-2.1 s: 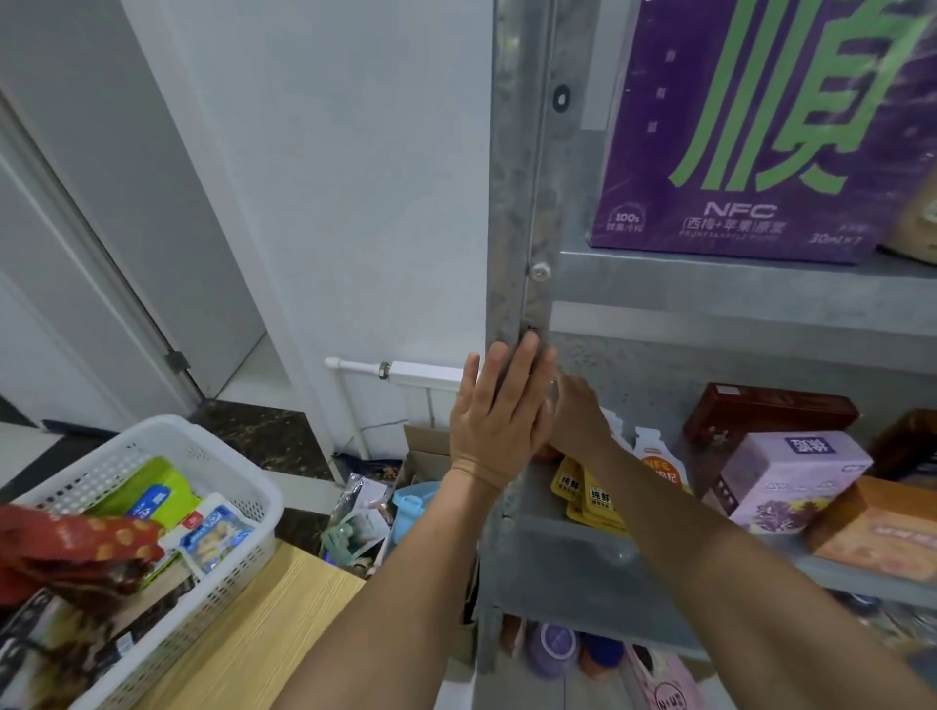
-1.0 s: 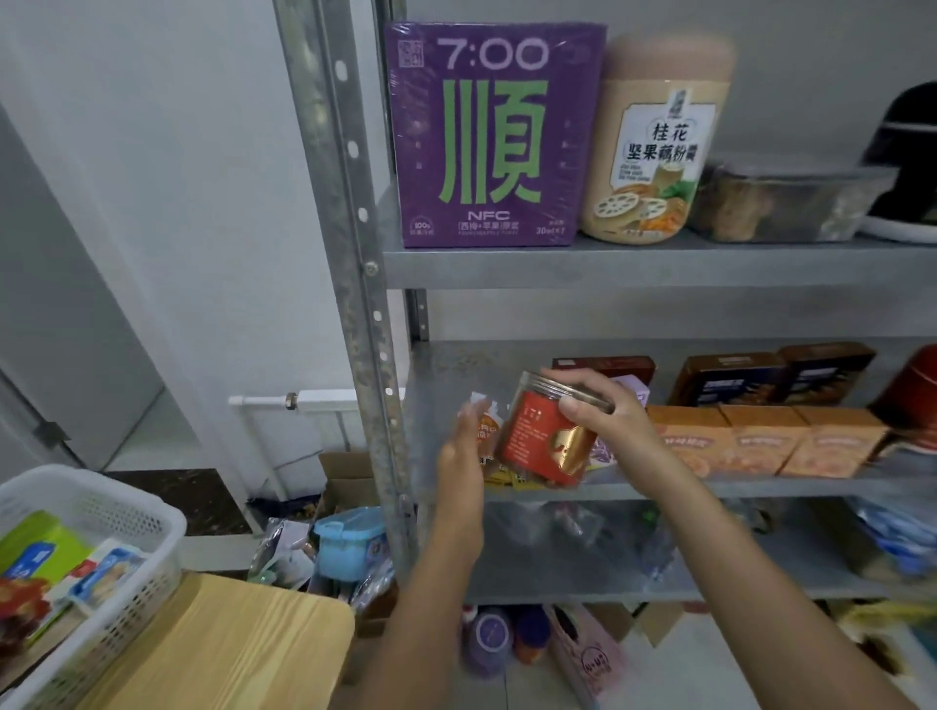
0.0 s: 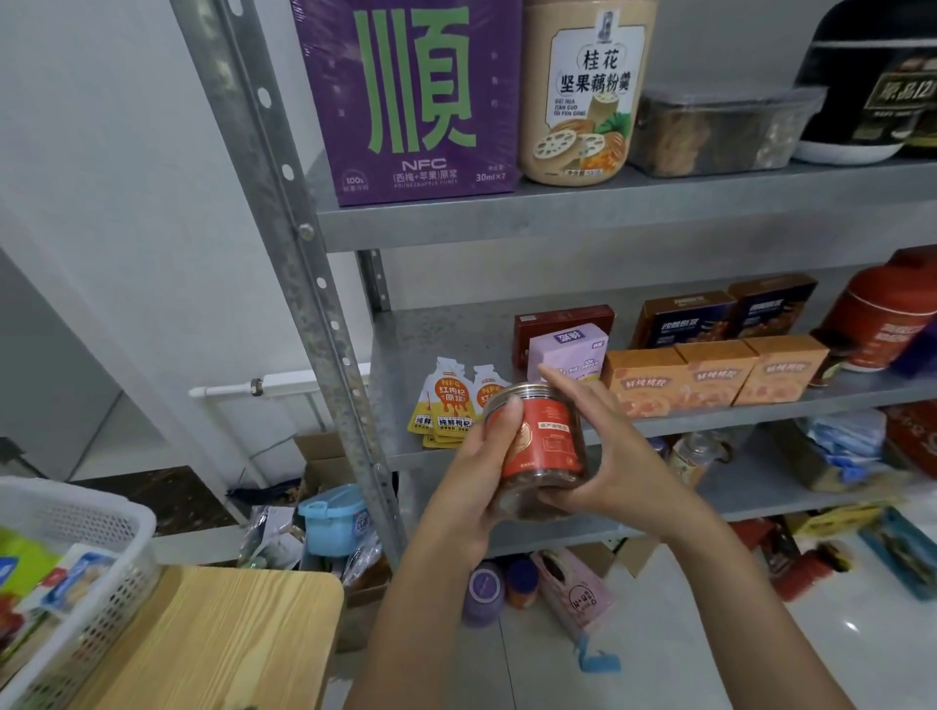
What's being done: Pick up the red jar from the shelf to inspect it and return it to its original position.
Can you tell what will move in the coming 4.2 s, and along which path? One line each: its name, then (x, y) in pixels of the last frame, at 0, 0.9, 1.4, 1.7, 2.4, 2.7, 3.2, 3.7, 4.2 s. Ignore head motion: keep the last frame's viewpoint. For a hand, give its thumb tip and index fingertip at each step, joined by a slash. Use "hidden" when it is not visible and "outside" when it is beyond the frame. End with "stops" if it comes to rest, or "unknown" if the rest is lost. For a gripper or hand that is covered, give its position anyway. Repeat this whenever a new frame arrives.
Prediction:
red-labeled jar with metal lid: (534, 449) (575, 479) (582, 471) (579, 488) (556, 494) (555, 495) (562, 463) (507, 458) (421, 448)
yellow goji juice pouch: (451, 398) (451, 398) (451, 398) (451, 398) (451, 398) (451, 398) (451, 398) (451, 398) (447, 380)
left hand: (512, 396)/(532, 403) (563, 438)/(568, 442) (542, 435)/(601, 446) (575, 450)/(573, 441) (517, 453)/(561, 470) (570, 501)/(548, 437) (594, 483)/(512, 389) (522, 476)/(482, 418) (433, 468)/(405, 418)
right hand: (529, 499)/(538, 367) (549, 536)/(561, 400) (579, 549)/(607, 428) (560, 554)/(593, 412) (587, 503)/(578, 434) (565, 561)/(564, 423) (572, 538)/(561, 453) (522, 520)/(513, 437) (461, 429)/(434, 393)

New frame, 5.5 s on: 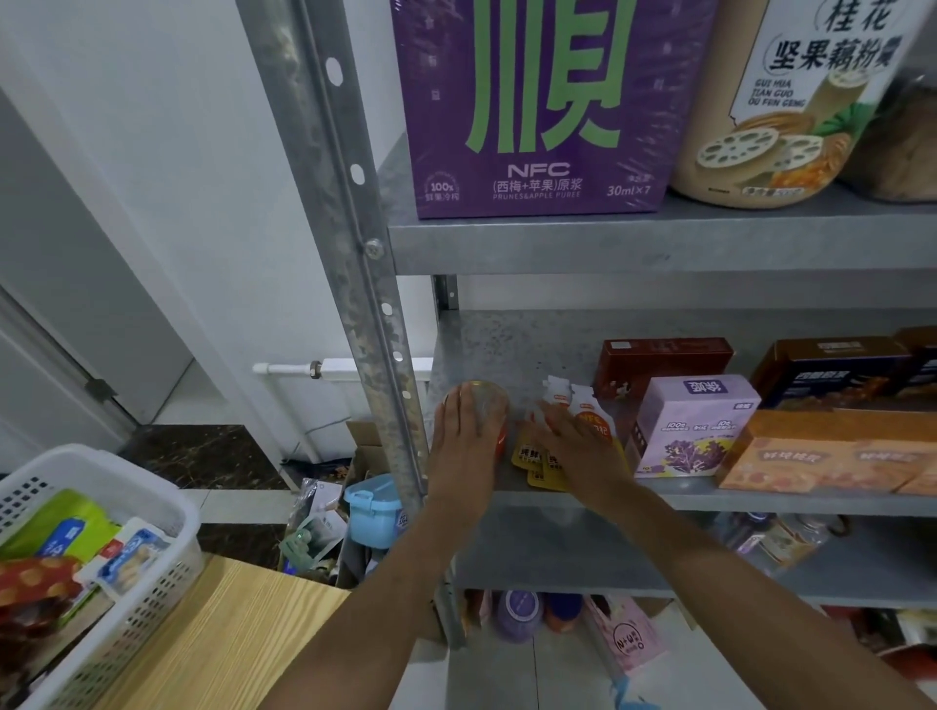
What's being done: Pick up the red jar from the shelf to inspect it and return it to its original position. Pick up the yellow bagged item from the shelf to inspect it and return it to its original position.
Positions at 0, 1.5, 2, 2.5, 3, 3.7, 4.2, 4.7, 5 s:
yellow goji juice pouch: (593, 426) (597, 455) (572, 465) (580, 468) (554, 437) (586, 406) (515, 431) (514, 443) (515, 449)
left hand: (482, 448)/(494, 387) (488, 435)/(488, 382) (559, 417)/(570, 415) (570, 423)/(578, 422) (546, 410)/(567, 402) (567, 389)/(567, 396) (512, 426)/(520, 417) (510, 442)/(517, 438) (514, 450)/(518, 446)
right hand: (557, 472)/(533, 415) (595, 491)/(596, 489) (592, 517)/(589, 499) (574, 515)/(571, 505) (549, 480)/(569, 429) (589, 445)/(590, 457) (590, 468)/(578, 456) (549, 458)/(598, 419) (561, 464)/(603, 413)

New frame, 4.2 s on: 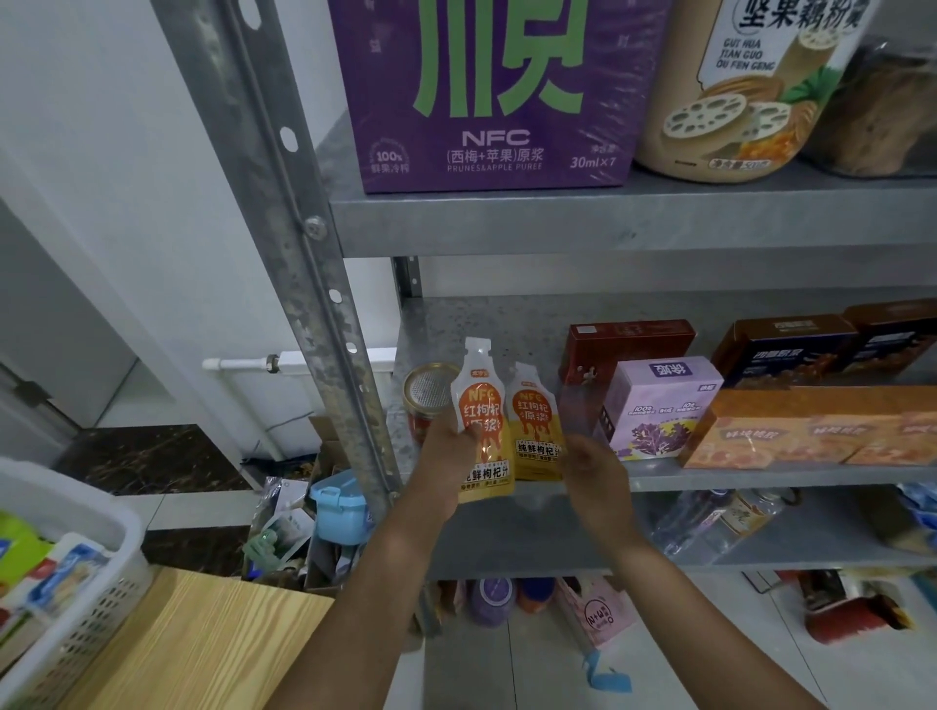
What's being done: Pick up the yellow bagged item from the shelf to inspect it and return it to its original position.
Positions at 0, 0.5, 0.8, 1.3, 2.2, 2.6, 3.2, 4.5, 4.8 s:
yellow goji juice pouch: (482, 422) (482, 434) (482, 440) (513, 433) (501, 421) (500, 420) (498, 419) (498, 419) hidden
yellow goji juice pouch: (534, 422) (529, 417) (533, 414) (567, 397) (564, 408) (553, 439) (570, 400) (566, 391) (543, 402)
left hand: (479, 417)/(487, 407) (477, 432)/(485, 428) (482, 440)/(486, 436) (513, 434)/(523, 440) (532, 426)/(514, 407) (537, 382)/(552, 391) (580, 360)/(580, 375) (583, 383)/(569, 356) (519, 383)/(534, 363)
right hand: (559, 455)/(547, 443) (517, 446)/(566, 405) (530, 452)/(571, 398) (582, 430)/(594, 406) (565, 437)/(576, 420) (547, 487)/(538, 465) (593, 474)/(580, 429) (565, 460)/(567, 401) (547, 443)/(555, 412)

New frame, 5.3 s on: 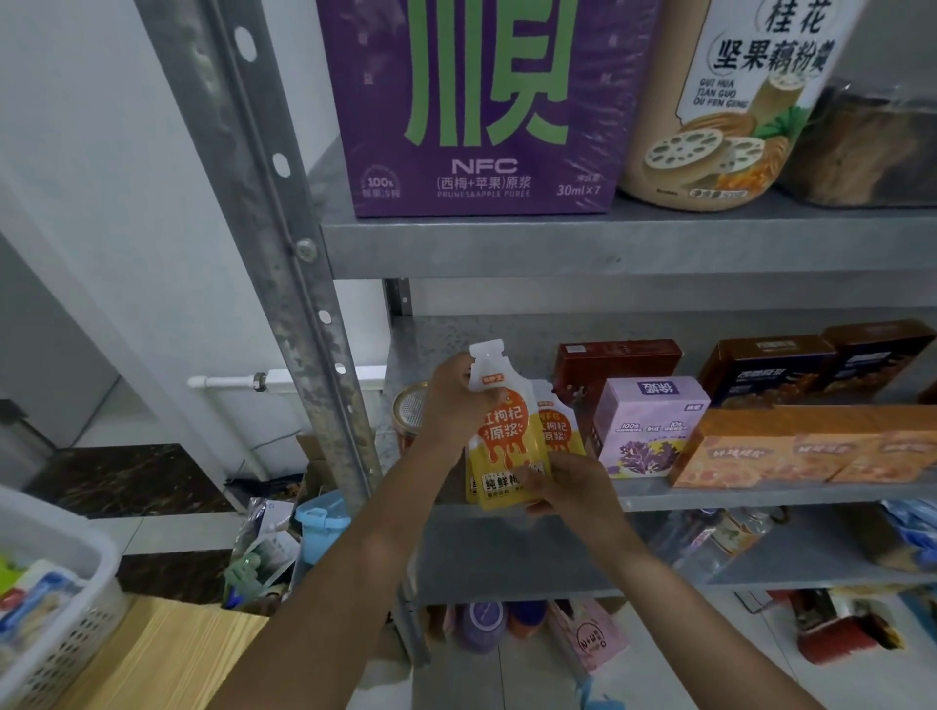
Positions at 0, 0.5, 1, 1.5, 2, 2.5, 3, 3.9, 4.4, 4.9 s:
yellow goji juice pouch: (504, 427) (512, 421) (495, 434) (504, 486) stops
yellow goji juice pouch: (556, 426) (556, 426) (553, 432) (560, 459) (574, 471) (574, 479) (601, 466) (612, 460) (574, 430) (556, 479)
left hand: (504, 385)/(487, 358) (510, 395)/(501, 358) (524, 443)/(500, 408) (520, 439)/(500, 402) (546, 408)/(537, 412) (570, 411)/(571, 411) (587, 383)/(590, 394) (566, 367)/(591, 368) (549, 384)/(558, 376) (540, 396)/(536, 376)
right hand: (514, 466)/(512, 461) (561, 458)/(572, 441) (568, 482)/(576, 432) (570, 480)/(577, 490) (571, 508)/(566, 492) (548, 523)/(536, 500) (580, 496)/(568, 480) (583, 483)/(564, 458) (552, 486)/(580, 408) (540, 502)/(542, 490)

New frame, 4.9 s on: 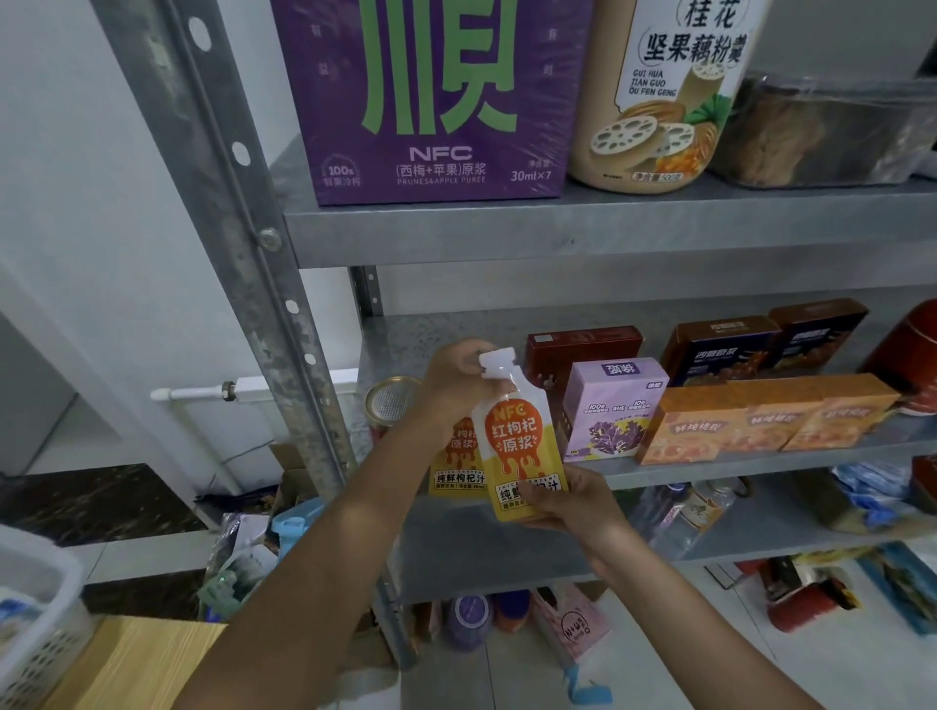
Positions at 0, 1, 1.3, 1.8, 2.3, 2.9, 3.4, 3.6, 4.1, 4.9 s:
yellow goji juice pouch: (517, 435) (460, 400) (454, 391) (453, 441) (453, 441) (453, 441) (453, 441) (453, 441) (453, 441) hidden
yellow goji juice pouch: (518, 433) (518, 433) (518, 433) (526, 447) (542, 435) (552, 410) (512, 412) (506, 413) (494, 409) (459, 434)
left hand: (509, 381)/(504, 362) (465, 400)/(480, 360) (485, 439)/(475, 419) (487, 431)/(475, 398) (513, 385)/(529, 387) (521, 348)/(526, 359) (518, 371)/(535, 364) (511, 371)/(525, 367) (495, 361)/(506, 363) (457, 420)/(416, 367)
right hand: (514, 483)/(516, 472) (530, 469)/(526, 423) (523, 489)/(529, 428) (548, 523)/(540, 464) (558, 463)/(552, 445) (566, 448)/(568, 416) (530, 455)/(522, 432) (526, 465)/(516, 455) (508, 452)/(497, 451) (495, 428)/(502, 438)

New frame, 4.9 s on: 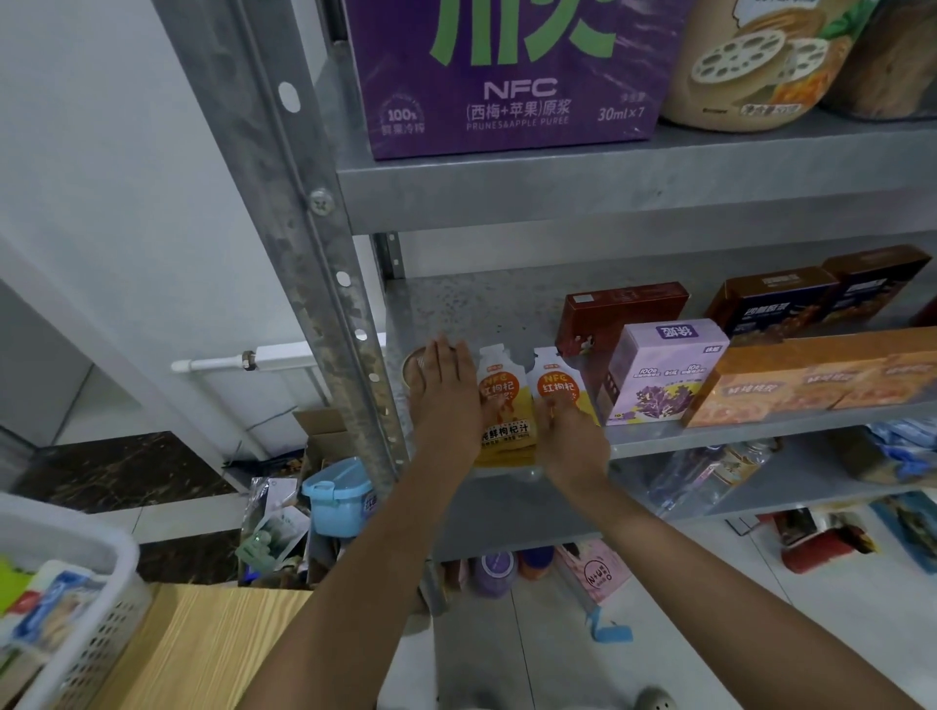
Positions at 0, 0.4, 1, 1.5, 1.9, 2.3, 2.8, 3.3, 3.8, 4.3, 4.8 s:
yellow goji juice pouch: (559, 392) (566, 401) (576, 416) (595, 442) (593, 433) (608, 394) (596, 379) (596, 394) (569, 373) (562, 395) (543, 398)
left hand: (498, 388)/(453, 335) (507, 390)/(477, 333) (561, 440)/(521, 399) (548, 423)/(525, 378) (561, 382)/(570, 378) (559, 337)/(580, 333) (574, 322)/(582, 334) (569, 340)/(599, 333) (524, 346)/(546, 344) (556, 373)/(543, 354) (514, 377)/(509, 330)
right hand: (540, 396)/(545, 405) (586, 436)/(590, 444) (581, 456)/(609, 449) (596, 469)/(589, 459) (588, 482)/(581, 461) (592, 454)/(583, 436) (625, 451)/(613, 396) (579, 442)/(574, 426) (547, 462)/(572, 371) (559, 440)/(556, 436) (539, 434)/(539, 434)

